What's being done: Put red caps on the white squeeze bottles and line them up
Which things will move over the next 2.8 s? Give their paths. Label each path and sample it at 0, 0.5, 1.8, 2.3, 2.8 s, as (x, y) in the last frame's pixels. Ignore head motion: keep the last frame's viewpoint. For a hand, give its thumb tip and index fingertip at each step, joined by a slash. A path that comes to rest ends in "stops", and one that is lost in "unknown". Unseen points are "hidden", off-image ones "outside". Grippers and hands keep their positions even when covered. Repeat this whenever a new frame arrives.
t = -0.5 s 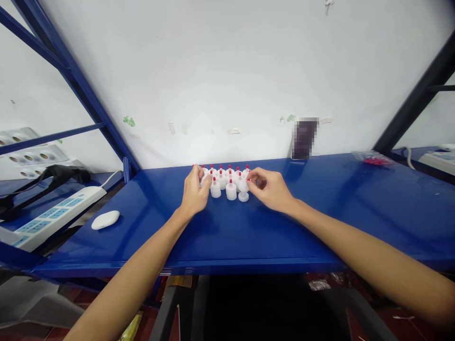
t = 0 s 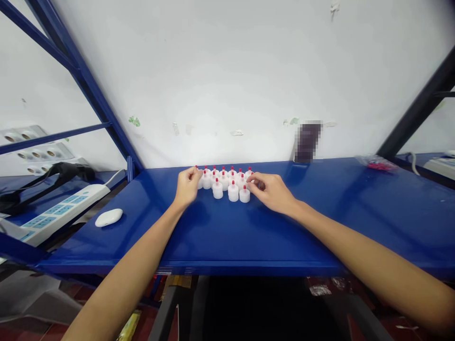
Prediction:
left hand: (203, 171)/(193, 182) (231, 200)/(228, 207) (239, 194)/(240, 191) (236, 196)/(237, 194) (236, 204)/(231, 202)
right hand: (250, 185)/(246, 186) (245, 189)/(241, 187) (245, 196)/(252, 194) (240, 202)/(239, 198) (232, 209)/(235, 206)

